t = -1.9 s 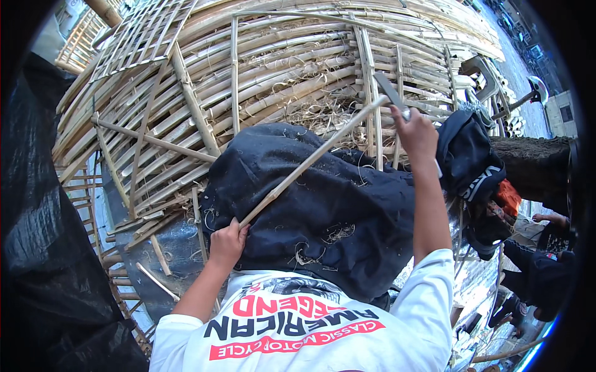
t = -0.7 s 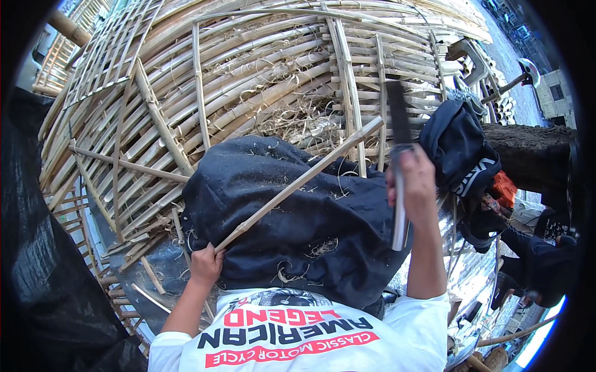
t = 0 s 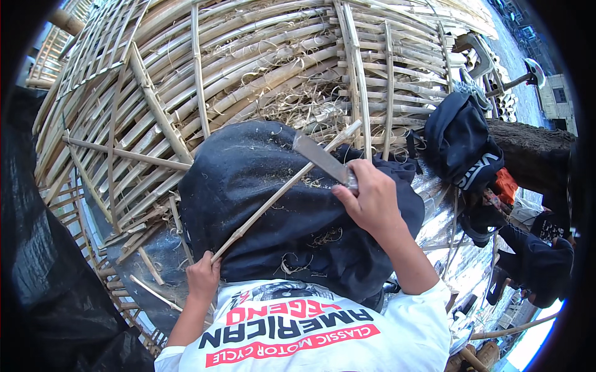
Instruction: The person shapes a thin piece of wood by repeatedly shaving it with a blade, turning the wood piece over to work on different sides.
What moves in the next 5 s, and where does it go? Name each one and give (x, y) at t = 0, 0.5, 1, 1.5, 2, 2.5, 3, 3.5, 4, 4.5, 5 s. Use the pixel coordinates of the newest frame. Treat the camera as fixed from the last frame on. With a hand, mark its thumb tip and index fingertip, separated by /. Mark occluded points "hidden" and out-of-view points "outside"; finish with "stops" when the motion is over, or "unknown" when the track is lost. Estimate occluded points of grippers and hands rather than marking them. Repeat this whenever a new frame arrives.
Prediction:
thin bamboo strip: (283, 191) (284, 192) (277, 188) (283, 191) (282, 184) (276, 184) (281, 185) (267, 177) (268, 183) (272, 182) (277, 180)
metal-handled knife: (346, 177) (342, 170) (345, 160) (382, 160) (357, 153) (375, 129) (398, 100) (392, 180) (336, 175) (339, 182) (335, 186)
left hand: (220, 258)/(212, 261) (221, 257)/(213, 259) (221, 253)/(213, 256) (223, 253)/(215, 255) (223, 252)/(216, 254) (222, 252)/(214, 253) (225, 249)/(216, 252) (220, 241)/(215, 251) (224, 222)/(204, 222) stops
right hand: (331, 187)/(352, 170) (332, 171)/(357, 163) (337, 157)/(360, 150) (362, 163)/(376, 160) (336, 162)/(361, 154) (351, 138)/(373, 139) (390, 95)/(398, 108) (387, 185)/(391, 173) (333, 174)/(333, 167) (337, 175)/(337, 172) (334, 185)/(333, 183)

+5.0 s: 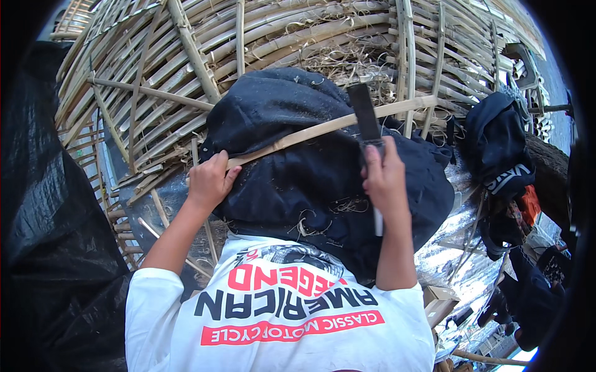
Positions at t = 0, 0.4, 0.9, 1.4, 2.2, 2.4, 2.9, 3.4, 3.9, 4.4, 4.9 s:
metal-handled knife: (372, 149) (381, 146) (366, 152) (312, 174) (401, 153) (350, 162) (339, 165) (359, 153) (356, 152) (321, 165) (302, 184)
left hand: (243, 165)/(225, 161) (247, 166)/(232, 159) (246, 166)/(229, 162) (243, 166)/(228, 156) (239, 173)/(224, 173) (239, 170)/(224, 172) (245, 169)/(230, 173) stops
right hand: (371, 146)/(370, 146) (378, 141)/(375, 141) (364, 149)/(362, 152) (305, 177)/(312, 171) (392, 148)/(386, 150) (351, 156)/(353, 153) (341, 165)/(343, 166) (345, 152)/(348, 151) (349, 151)/(350, 150) (325, 162)/(325, 162) (307, 178)/(311, 176)

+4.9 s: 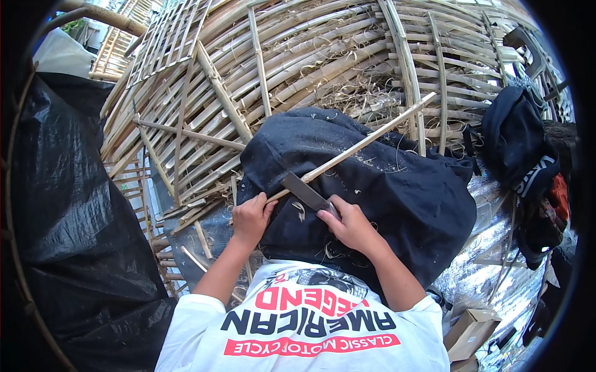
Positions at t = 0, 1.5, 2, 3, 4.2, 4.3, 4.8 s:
thin bamboo strip: (333, 162) (254, 89) (254, 99) (287, 152) (309, 154) (311, 154) (311, 160)
metal-handled knife: (326, 209) (377, 228) (350, 232) (486, 139) (357, 161) (348, 173) (381, 157)
left hand: (277, 200)/(264, 204) (324, 172)/(327, 176) (316, 198)/(318, 189) (258, 188)/(241, 195) (274, 191)/(264, 199) stops
right hand: (329, 204)/(334, 202) (349, 238)/(366, 216) (329, 244)/(338, 222) (471, 138)/(471, 136) (350, 160)/(360, 159) (340, 172)/(351, 168) (370, 153)/(379, 153)

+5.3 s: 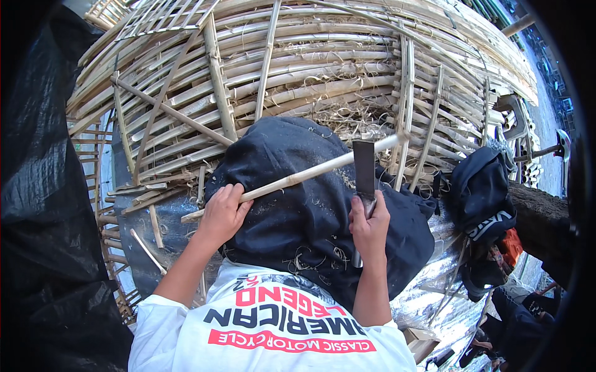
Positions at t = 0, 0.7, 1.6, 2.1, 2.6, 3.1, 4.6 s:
metal-handled knife: (365, 200) (372, 188) (358, 184) (349, 188) (377, 179) (356, 180) (325, 200)
right hand: (356, 196)/(359, 198) (367, 182)/(368, 189) (356, 178)/(356, 181) (352, 182)/(351, 182) (365, 174)/(363, 175) (353, 176)/(354, 174) (323, 196)/(326, 195)

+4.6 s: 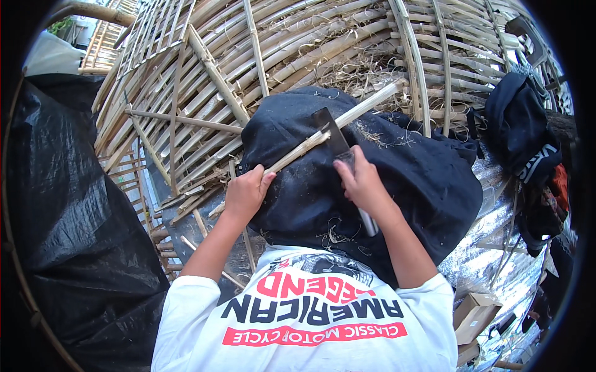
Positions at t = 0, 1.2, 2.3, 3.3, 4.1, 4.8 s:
metal-handled knife: (346, 163) (336, 171) (359, 161) (341, 169) (342, 174) (346, 169)
right hand: (343, 159)/(348, 158) (332, 164)/(335, 159) (341, 158)/(339, 161) (334, 163)/(335, 170) (340, 161)/(341, 165) (340, 168)/(342, 165)

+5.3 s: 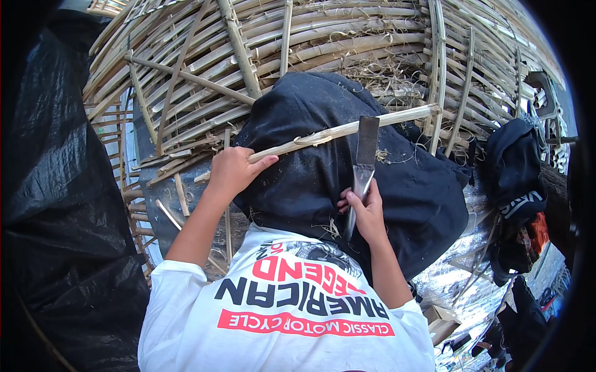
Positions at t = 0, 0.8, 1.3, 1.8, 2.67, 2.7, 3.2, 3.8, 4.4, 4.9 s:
thin bamboo strip: (317, 139) (324, 134) (328, 131) (325, 132) (325, 132) (326, 132) (330, 133) (328, 133) (312, 144) (312, 144)
metal-handled knife: (363, 173) (363, 159) (349, 169) (353, 167) (349, 164) (349, 165) (381, 155) (373, 156) stops
curled bamboo shaving: hidden hidden hidden hidden hidden hidden (279, 147) (279, 147) (238, 139) (135, 120)
left hand: (278, 159)/(251, 165) (286, 161)/(257, 164) (288, 171)/(257, 163) (292, 179)/(257, 165) (291, 178)/(256, 165) (289, 178)/(254, 166) (292, 182)/(257, 165) (281, 161)/(259, 160) (241, 135)/(245, 134) (159, 116)/(168, 111)
right hand: (352, 190)/(353, 180) (360, 192)/(370, 177) (344, 206)/(348, 193) (349, 210)/(348, 194) (360, 192)/(365, 182) (355, 197)/(360, 186) (358, 192)/(367, 181) (361, 190)/(371, 185) (360, 190)/(369, 186) (360, 188)/(368, 181)

